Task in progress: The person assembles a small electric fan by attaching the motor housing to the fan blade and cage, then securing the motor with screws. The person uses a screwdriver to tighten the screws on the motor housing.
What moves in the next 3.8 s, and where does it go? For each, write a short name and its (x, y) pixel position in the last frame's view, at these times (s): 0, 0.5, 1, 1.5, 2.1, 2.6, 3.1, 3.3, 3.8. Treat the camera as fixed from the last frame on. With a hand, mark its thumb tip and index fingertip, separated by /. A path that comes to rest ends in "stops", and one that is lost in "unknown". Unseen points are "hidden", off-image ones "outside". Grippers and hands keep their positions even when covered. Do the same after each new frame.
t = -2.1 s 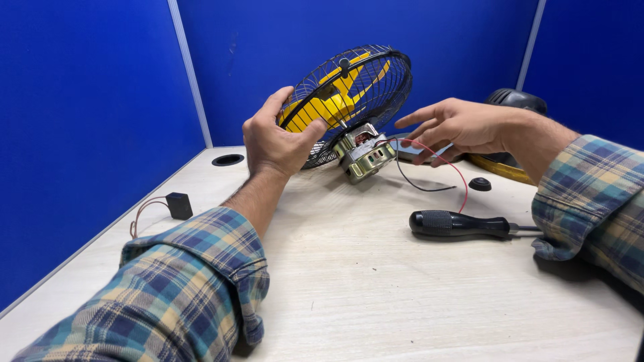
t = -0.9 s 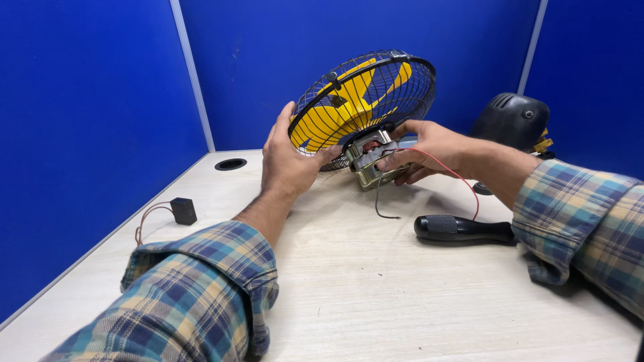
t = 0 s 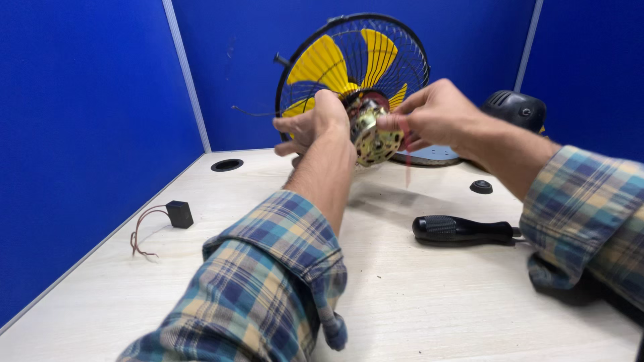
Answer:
yellow-bladed fan with cage and motor: (354, 93) (373, 93) (384, 94) (380, 96) (392, 92) (381, 93) (394, 88) stops
small metal bracket: hidden hidden hidden hidden hidden (590, 204) (534, 194) (524, 183) (498, 153)
left hand: (332, 103)/(278, 128) (364, 93)/(386, 114) (356, 97)/(377, 92) (381, 113)/(389, 125) (408, 142)/(384, 66) (408, 136)/(382, 67) (424, 132)/(428, 72) (426, 141)/(436, 74) (430, 137)/(434, 68)
right hand: (380, 122)/(388, 124) (383, 91)/(379, 89) (396, 122)/(385, 71) (390, 126)/(408, 52) (421, 128)/(418, 44) (570, 193)/(585, 185) (534, 198)/(523, 186) (509, 185)/(502, 175) (497, 153)/(505, 151)

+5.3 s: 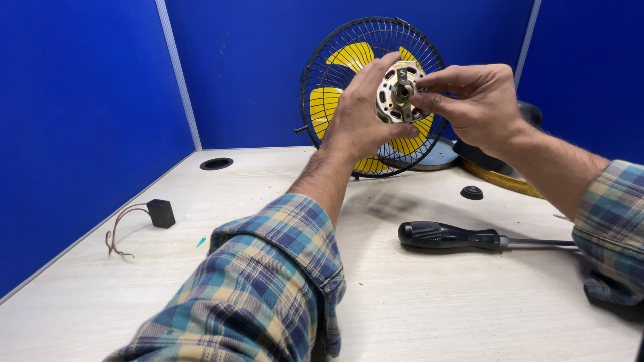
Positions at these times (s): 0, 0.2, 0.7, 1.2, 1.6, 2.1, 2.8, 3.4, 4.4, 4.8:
small metal bracket: (404, 92) (404, 92) (406, 93) (408, 92) (408, 91) (404, 91) (405, 91) (413, 91) stops
left hand: (419, 135)/(402, 51) (409, 136)/(402, 62) (417, 121)/(404, 65) (406, 118)/(403, 64) (402, 116)/(401, 61) (398, 115)/(400, 64) (402, 115)/(401, 61) (406, 119)/(407, 66) (416, 112)/(414, 61) (415, 112)/(414, 61)
right hand: (419, 101)/(416, 87) (418, 101)/(414, 88) (424, 99)/(416, 83) (424, 97)/(417, 81) (426, 95)/(418, 76) (460, 126)/(458, 124) (507, 175)/(518, 174) (561, 207)/(590, 201) (555, 221)/(549, 212) (545, 225)/(535, 215)

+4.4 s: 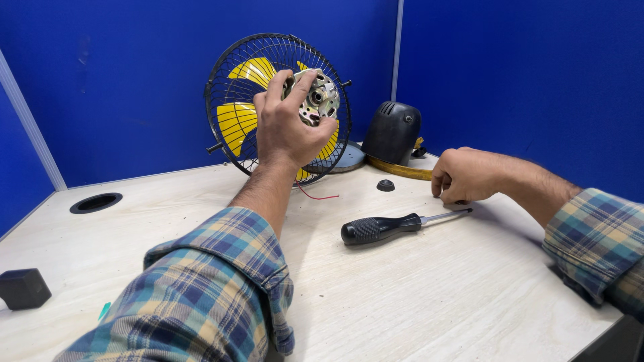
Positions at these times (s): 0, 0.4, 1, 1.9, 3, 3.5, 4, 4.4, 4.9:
small metal bracket: (321, 100) (320, 99) (318, 98) (301, 99) (303, 96) stops
left hand: (323, 121)/(313, 74) (322, 121)/(313, 74) (322, 120)/(310, 70) (304, 125)/(289, 72) stops
right hand: (447, 199)/(443, 193) (441, 205)/(434, 197) (341, 195)/(332, 195) (315, 210)/(313, 203) (317, 114)/(311, 112) (313, 111)/(312, 111) (315, 115)/(311, 113) (316, 115)/(311, 109) (313, 123)/(308, 108)

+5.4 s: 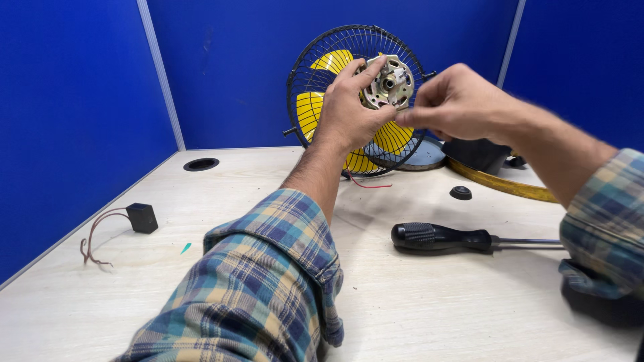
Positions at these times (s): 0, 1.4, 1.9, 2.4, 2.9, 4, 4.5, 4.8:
black-handled screwdriver: (468, 240) (501, 49) (506, 52) (506, 52) (501, 46) (503, 62) (495, 40) (501, 33)
right hand: (397, 121)/(419, 129) (507, 49)/(540, 1) (513, 47)/(563, 7) (516, 44)/(562, 8) (507, 46)/outside (505, 64)/(546, 32) (472, 47)/outside (484, 23)/outside

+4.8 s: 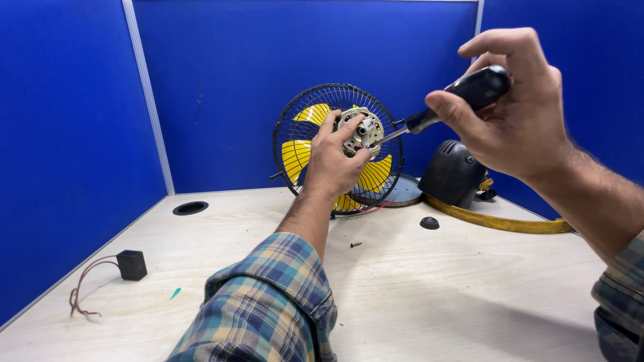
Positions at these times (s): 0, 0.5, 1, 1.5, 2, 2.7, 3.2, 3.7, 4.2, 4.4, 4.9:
black-handled screwdriver: (448, 107) (441, 106) (428, 109) (429, 102) (424, 108) (420, 108) (420, 109) (423, 114) (424, 110) (426, 108) (439, 104)
left hand: (364, 154)/(362, 119) (364, 154)/(359, 119) (362, 154)/(359, 119) (364, 153)/(358, 119) (364, 153)/(358, 119) (365, 153)/(359, 120) (366, 154)/(359, 119) (367, 153)/(360, 119) (364, 155)/(360, 121) (365, 154)/(357, 119) (368, 166)/(367, 117)
right hand: (437, 94)/(463, 58) (438, 93)/(454, 74) (429, 109)/(435, 87) (414, 101)/(427, 63) (416, 113)/(433, 68) (413, 97)/(415, 74) (417, 115)/(427, 75) (420, 108)/(425, 78) (415, 107)/(419, 86) (421, 106)/(429, 89) (458, 97)/(450, 87)

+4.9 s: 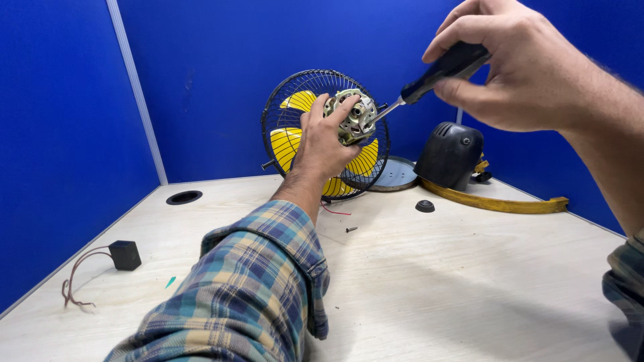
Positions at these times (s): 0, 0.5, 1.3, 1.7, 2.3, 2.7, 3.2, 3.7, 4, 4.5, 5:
black-handled screwdriver: (429, 80) (424, 72) (427, 74) (425, 76) (425, 80) (420, 79) (417, 71) (422, 79) (414, 78) (422, 76) (417, 79)
small metal screw: (368, 124) (362, 119) (361, 119) (362, 122) (360, 120) stops
left hand: (360, 150)/(358, 100) (355, 140)/(349, 98) (355, 141)/(349, 98) (360, 143)/(349, 100) (352, 140)/(348, 98) stops
right hand: (448, 72)/(440, 62) (440, 74)/(441, 48) (449, 66)/(447, 38) (445, 66)/(453, 43) (443, 60)/(456, 41) (431, 65)/(446, 44) (429, 56)/(430, 35) (435, 53)/(447, 40) (422, 65)/(436, 41) (436, 57)/(455, 54) (423, 67)/(436, 46)

